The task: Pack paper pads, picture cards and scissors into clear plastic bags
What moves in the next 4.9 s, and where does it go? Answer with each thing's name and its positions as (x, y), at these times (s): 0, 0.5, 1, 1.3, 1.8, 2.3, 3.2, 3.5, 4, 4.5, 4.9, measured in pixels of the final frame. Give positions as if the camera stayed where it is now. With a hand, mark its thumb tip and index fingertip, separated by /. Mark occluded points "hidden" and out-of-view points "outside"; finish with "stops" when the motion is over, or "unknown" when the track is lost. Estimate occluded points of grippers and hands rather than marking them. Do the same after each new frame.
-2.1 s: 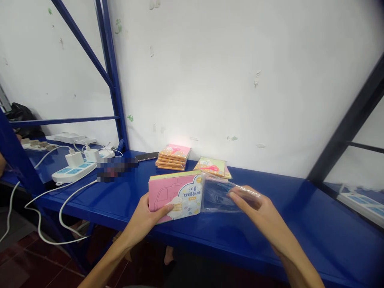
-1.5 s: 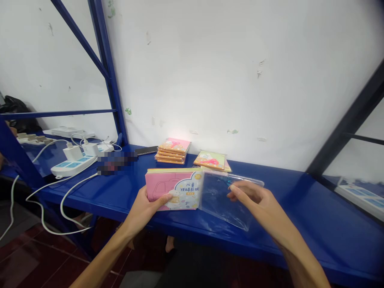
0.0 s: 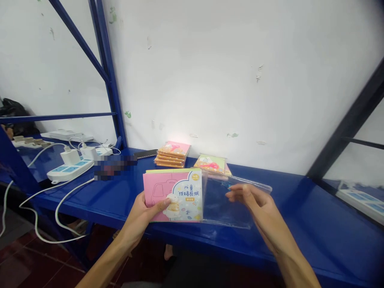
pink paper pad with blue picture card: (173, 195) (176, 202) (178, 202) (175, 203) (175, 203) (177, 205) (172, 218) (193, 184) (191, 188) (190, 219) (165, 213)
clear plastic bag: (232, 200) (232, 206) (235, 210) (242, 213) (243, 211) (230, 212) (195, 215) (205, 214) (187, 220) (190, 217) (165, 212)
left hand: (173, 198)/(169, 187) (177, 204)/(173, 194) (179, 210)/(179, 197) (178, 209)/(180, 191) (179, 209)/(180, 194) (176, 205)/(173, 198) (165, 215)/(168, 204) (156, 198)/(141, 167) (163, 199)/(169, 193) (167, 198)/(172, 193) (162, 183)/(163, 188)
right hand: (242, 185)/(229, 191) (242, 194)/(235, 187) (255, 197)/(250, 193) (193, 218)/(187, 204) (199, 215)/(193, 202) (235, 208)/(231, 194) (213, 216)/(203, 215) (223, 196)/(218, 189) (217, 193)/(207, 182) (211, 195)/(202, 189) (225, 189)/(224, 188)

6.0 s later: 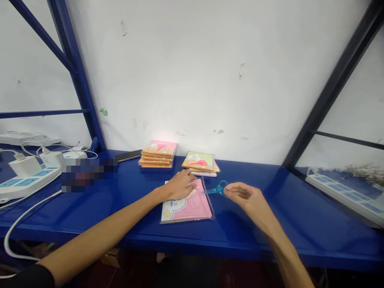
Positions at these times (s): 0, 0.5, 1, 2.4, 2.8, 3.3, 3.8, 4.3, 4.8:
pink paper pad with blue picture card: (185, 202) (186, 203) (185, 203) (183, 204) (187, 205) (207, 202) (214, 199) (209, 207) (215, 208)
clear plastic bag: (188, 202) (189, 203) (188, 203) (185, 204) (189, 204) (207, 200) (214, 198) (209, 206) (215, 208)
blue scissors: (217, 190) (211, 192) (212, 190) (199, 197) (199, 197) (217, 191) (220, 192) (210, 205) (215, 206)
left hand: (196, 184)/(199, 183) (192, 184)/(204, 186) (191, 182)/(200, 187) (193, 175)/(193, 182) (194, 173)/(191, 180) (203, 174)/(200, 173) (203, 172)/(200, 164) (204, 175)/(198, 177) (204, 183)/(205, 184)
right hand: (225, 191)/(225, 190) (221, 192)/(219, 191) (222, 190)/(219, 189) (202, 209)/(211, 200) (215, 199)/(219, 210) (237, 179)/(238, 187) (236, 181)/(238, 183) (230, 183)/(234, 184) (226, 191)/(230, 188)

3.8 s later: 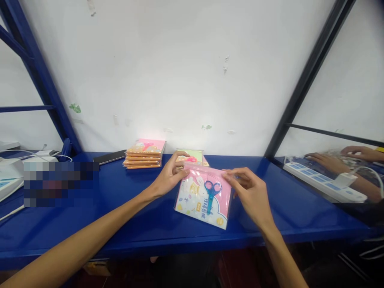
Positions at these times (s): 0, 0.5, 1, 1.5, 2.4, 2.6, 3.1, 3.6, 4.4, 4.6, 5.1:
pink paper pad with blue picture card: (204, 196) (200, 203) (206, 204) (207, 208) (229, 166) (225, 167) (193, 164) (197, 167) (193, 167) (192, 166) hidden
clear plastic bag: (204, 194) (200, 203) (206, 204) (207, 208) (229, 166) (225, 167) (193, 164) (197, 167) (193, 167) (192, 166) hidden
blue scissors: (211, 194) (207, 204) (212, 201) (214, 205) (233, 164) (231, 166) (196, 161) hidden hidden hidden hidden
bagged green paper kits: (192, 158) (192, 158) (192, 158) (192, 158) (192, 158) (190, 157) (191, 147) (193, 156) (192, 156) (190, 155) (188, 153)
left hand: (192, 169)/(189, 161) (193, 172)/(187, 174) (194, 180)/(195, 181) (196, 182)/(194, 189) (178, 163)/(189, 160) (181, 158)/(188, 153) (179, 156)/(188, 149) (185, 167)/(194, 157) (187, 171)/(187, 157) (186, 169)/(184, 156) (175, 161)/(179, 152)
right hand: (225, 175)/(227, 177) (219, 178)/(223, 178) (216, 186)/(219, 183) (216, 185)/(220, 184) (237, 161)/(232, 161) (236, 161)/(232, 163) (203, 144)/(203, 145) (203, 157)/(204, 160) (198, 171)/(201, 164) (198, 168)/(199, 164) (202, 160)/(207, 152)

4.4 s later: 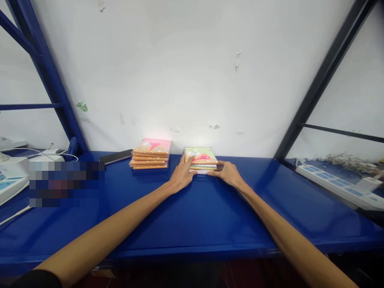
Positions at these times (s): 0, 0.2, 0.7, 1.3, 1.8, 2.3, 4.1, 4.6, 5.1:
pink multicolour paper pad: (152, 146) (152, 146) (152, 146) (155, 153) (164, 158) (196, 184) (191, 170) (199, 168) (207, 177)
orange and white rabbit picture card: hidden hidden hidden (147, 158) (167, 168) (201, 194) (200, 171) (207, 173) (210, 175)
pink scissors: (154, 146) (154, 146) (154, 146) (158, 152) (164, 156) (198, 180) (189, 206) stops
clear plastic bag: hidden hidden hidden (154, 154) (165, 158) (196, 184) hidden (242, 168) (242, 168)
left hand: (196, 172)/(195, 157) (194, 170)/(192, 156) (183, 161)/(187, 152) (165, 172)/(175, 155) (162, 163)/(169, 152) (183, 173)/(181, 176) (180, 168)/(179, 168) (183, 169)/(180, 166) (179, 173)/(185, 172)
right hand: (208, 172)/(210, 164) (207, 169)/(208, 164) (211, 160)/(216, 152) (190, 164)/(185, 172) (173, 162)/(173, 167) (206, 166)/(200, 169) unknown

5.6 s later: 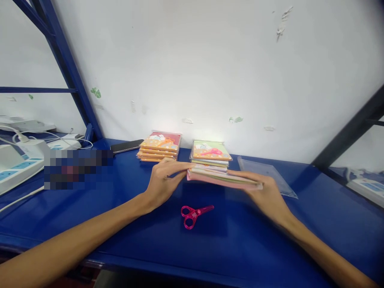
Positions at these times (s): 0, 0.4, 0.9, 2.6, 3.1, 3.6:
pink multicolour paper pad: (222, 178) (212, 172) (207, 169) (167, 196) (167, 208) (167, 208)
orange and white rabbit picture card: (227, 175) (222, 176) (217, 175) (252, 209) stops
pink scissors: (195, 214) (195, 214) (195, 214) hidden (279, 224) (283, 227)
left hand: (189, 170)/(195, 167) (197, 171)/(199, 162) (200, 170)/(201, 160) (158, 185)/(152, 175) (163, 162)/(166, 143) (149, 154)/(161, 148)
right hand: (233, 182)/(228, 174) (224, 178)/(220, 177) (223, 172)/(220, 174) unknown

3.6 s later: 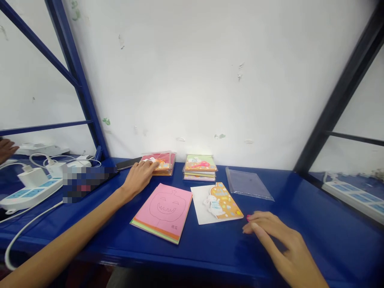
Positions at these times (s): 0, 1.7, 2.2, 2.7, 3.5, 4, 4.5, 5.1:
red paper pad with rabbit card and orange scissors: (158, 161) (199, 166) (201, 191) (200, 197) (194, 174) (186, 169) (182, 164) (186, 171)
clear plastic bag: (158, 160) (200, 166) (202, 192) (200, 198) (196, 174) (211, 170) (291, 188) (278, 202)
left hand: (149, 169)/(159, 163) (183, 178)/(194, 167) (186, 169)/(190, 167) (188, 178)/(189, 164) (185, 172)/(183, 173) (179, 167)/(173, 167) (175, 165)/(168, 165) (179, 170)/(171, 170)
right hand: (252, 226)/(246, 231) (212, 166)/(211, 171) unknown

